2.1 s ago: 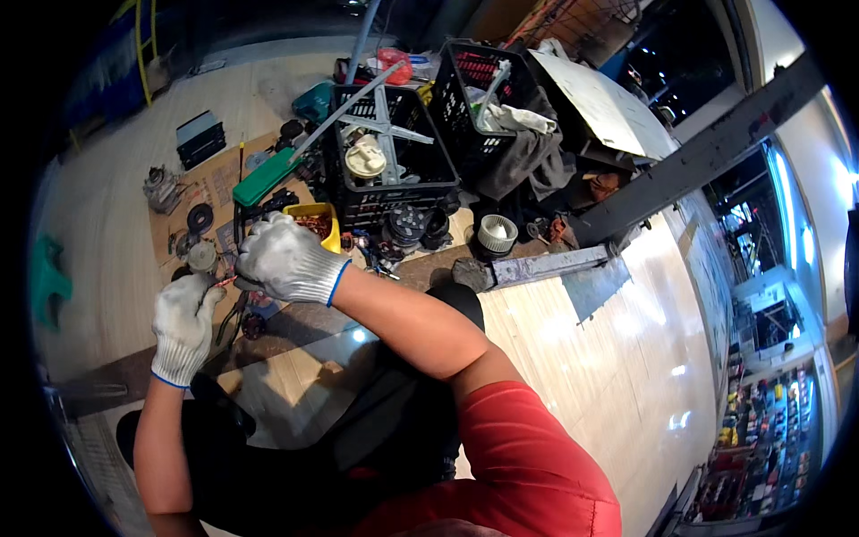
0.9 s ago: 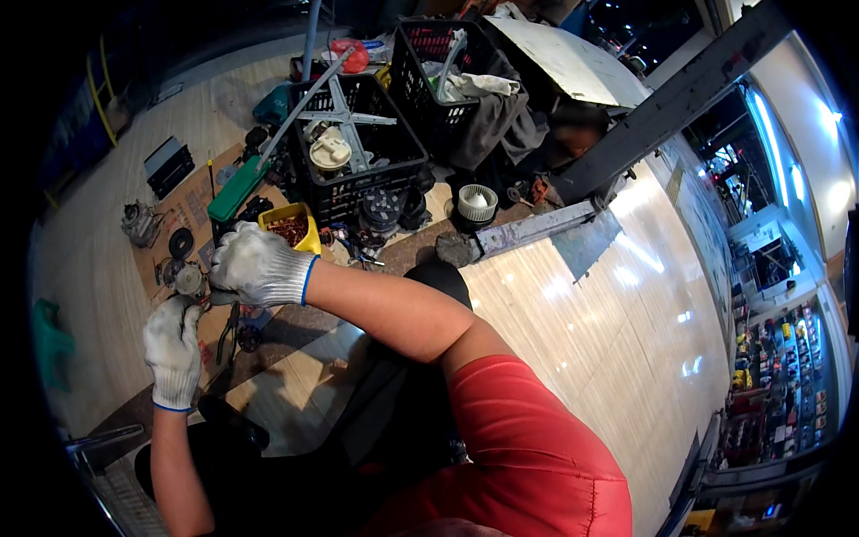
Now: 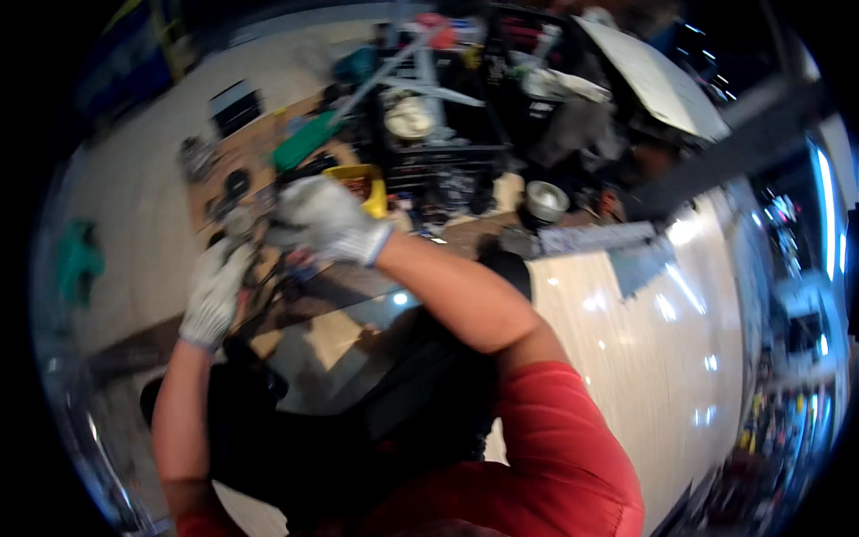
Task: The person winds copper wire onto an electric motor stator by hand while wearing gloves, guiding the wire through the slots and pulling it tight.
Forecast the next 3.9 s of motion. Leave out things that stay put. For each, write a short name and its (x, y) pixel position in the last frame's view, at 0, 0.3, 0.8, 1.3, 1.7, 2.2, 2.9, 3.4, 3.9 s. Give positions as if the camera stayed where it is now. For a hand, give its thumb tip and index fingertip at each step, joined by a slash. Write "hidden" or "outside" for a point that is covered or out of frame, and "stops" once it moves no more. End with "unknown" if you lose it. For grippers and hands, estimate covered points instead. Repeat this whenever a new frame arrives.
left hand: (246, 248)/(253, 251) (241, 236)/(243, 247) (245, 235)/(247, 247) (252, 237)/(259, 248) (259, 249)/(261, 250) (255, 247)/(244, 232) (253, 235)/(255, 254) (248, 240)/(241, 226) (249, 235)/(245, 225)
right hand: (289, 234)/(285, 220) (289, 219)/(287, 204) (280, 222)/(280, 214) (295, 221)/(286, 179) (294, 225)/(294, 212) (287, 236)/(295, 215) (302, 214)/(300, 209) (285, 231)/(294, 216) (283, 233)/(297, 214)

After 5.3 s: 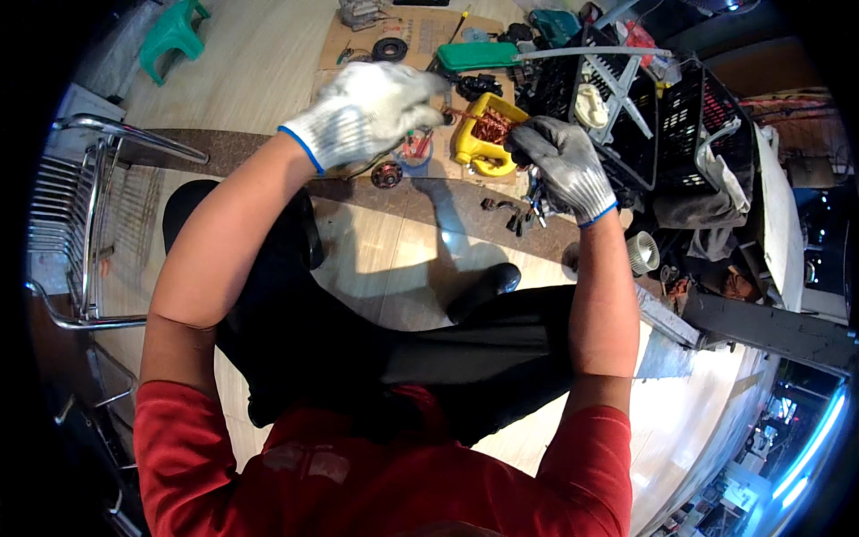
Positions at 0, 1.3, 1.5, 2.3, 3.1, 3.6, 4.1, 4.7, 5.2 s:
round copper-wound motor armature: (387, 175) (387, 175) (387, 175) (387, 175) (393, 159) (399, 147) (451, 102) (462, 129) (458, 130)
left hand: (439, 112)/(430, 85) (370, 87)/(362, 72) (377, 85)/(367, 69) (393, 88)/(383, 73) (420, 89)/(412, 72) (407, 69)/(392, 54) (416, 74)/(450, 79) (423, 95)/(456, 114) (422, 90)/(456, 107)
right hand: (515, 137)/(514, 129) (494, 147)/(493, 159) (454, 196)/(465, 194) (426, 213)/(433, 209) (387, 173)/(390, 164) (386, 154)/(395, 147) (485, 102)/(459, 94) (487, 144)/(473, 135) (481, 147)/(471, 130)

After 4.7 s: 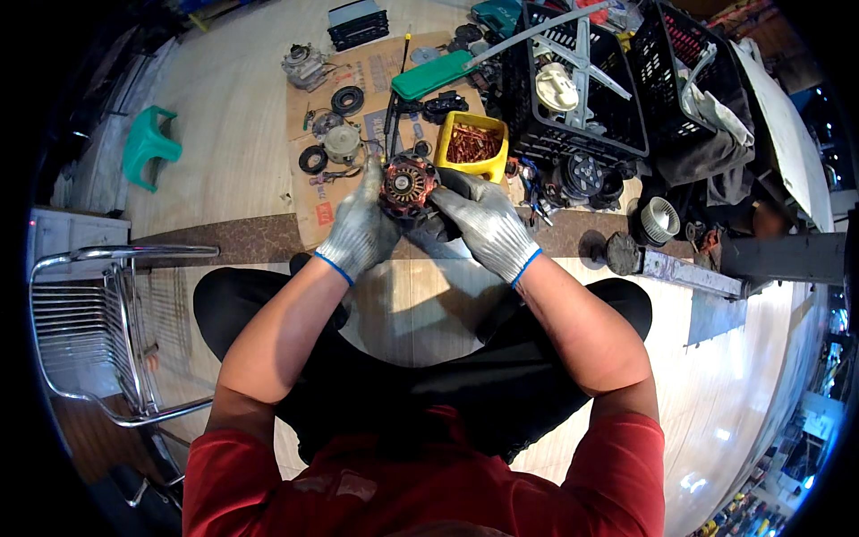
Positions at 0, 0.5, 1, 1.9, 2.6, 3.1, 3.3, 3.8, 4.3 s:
round copper-wound motor armature: (408, 184) (403, 189) (388, 196) (388, 193) (385, 198) (380, 202) (381, 202) (376, 201) (374, 203)
left hand: (368, 157)/(408, 161) (361, 156)/(403, 157) (353, 158)/(395, 157) (344, 152)/(395, 155) (344, 154)/(404, 156) (333, 152)/(398, 150) (333, 151)/(399, 148) (321, 152)/(389, 148) (324, 151)/(391, 147)
right hand: (437, 190)/(424, 183) (435, 193)/(423, 175) (427, 197)/(418, 176) (431, 192)/(418, 181) (426, 197)/(415, 189) (420, 202)/(410, 193) stops

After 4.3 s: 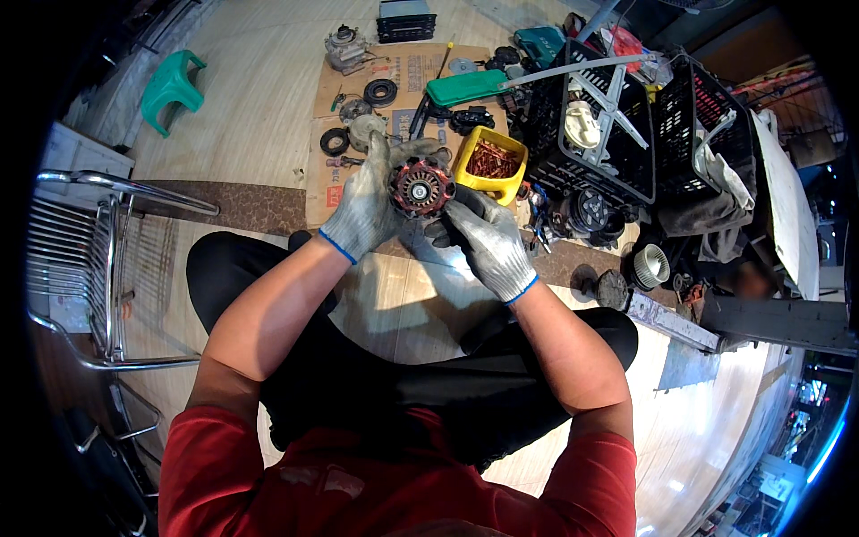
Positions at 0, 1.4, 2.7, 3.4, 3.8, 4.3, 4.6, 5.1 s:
right hand: (451, 204)/(439, 190) (467, 194)/(442, 190) (477, 191)/(465, 179) (477, 194)/(464, 181) (478, 195)/(464, 181) (486, 188)/(464, 181) stops

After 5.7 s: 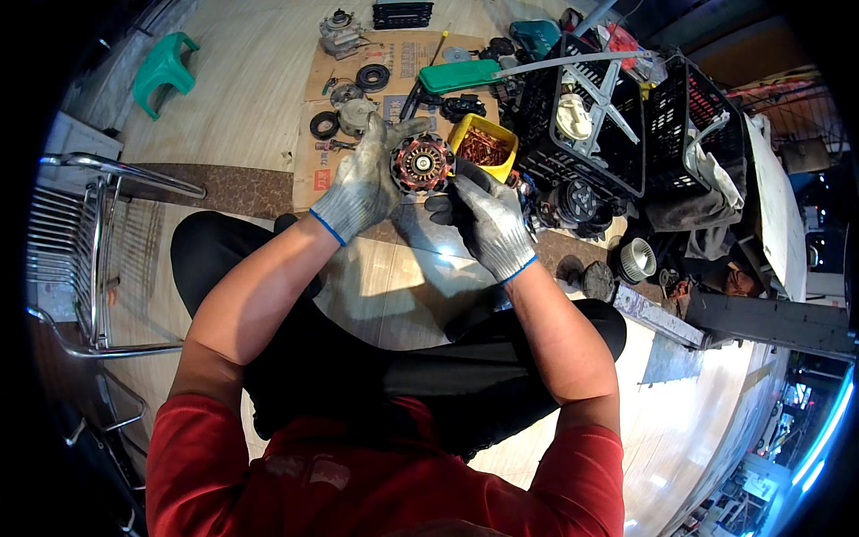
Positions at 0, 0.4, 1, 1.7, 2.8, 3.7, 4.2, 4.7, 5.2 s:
right hand: (460, 175)/(447, 160) (449, 181)/(444, 168) (447, 182)/(443, 170) (440, 191)/(437, 178) (440, 194)/(436, 184) (440, 191)/(438, 179) (449, 188)/(444, 173) (464, 178)/(463, 164) (482, 171)/(473, 157)

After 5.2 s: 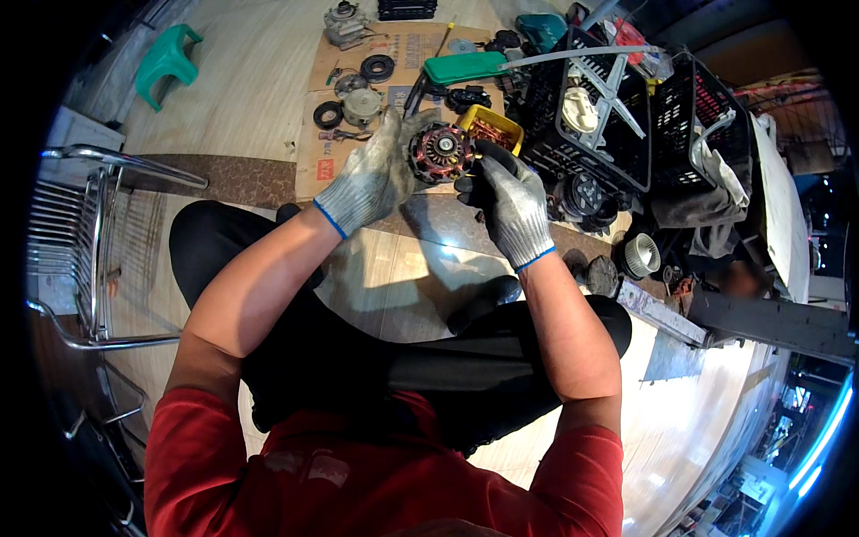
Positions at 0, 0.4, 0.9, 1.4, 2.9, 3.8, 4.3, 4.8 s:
round copper-wound motor armature: (442, 153) (440, 152) (440, 149) (433, 151) (428, 163) (421, 152) (428, 154) (430, 157)
left hand: (390, 104)/(437, 117) (430, 142)/(433, 115) (447, 166)/(430, 110) (442, 168)/(428, 119) (404, 128)/(456, 151) (391, 122)/(451, 157) (399, 123)/(451, 148) (400, 125)/(452, 161)
right hand: (488, 160)/(479, 146) (488, 159)/(476, 146) (486, 160)/(475, 143) (483, 160)/(474, 141) (498, 158)/(495, 139) (486, 171)/(479, 156) (471, 176)/(477, 149) (468, 176)/(480, 146)

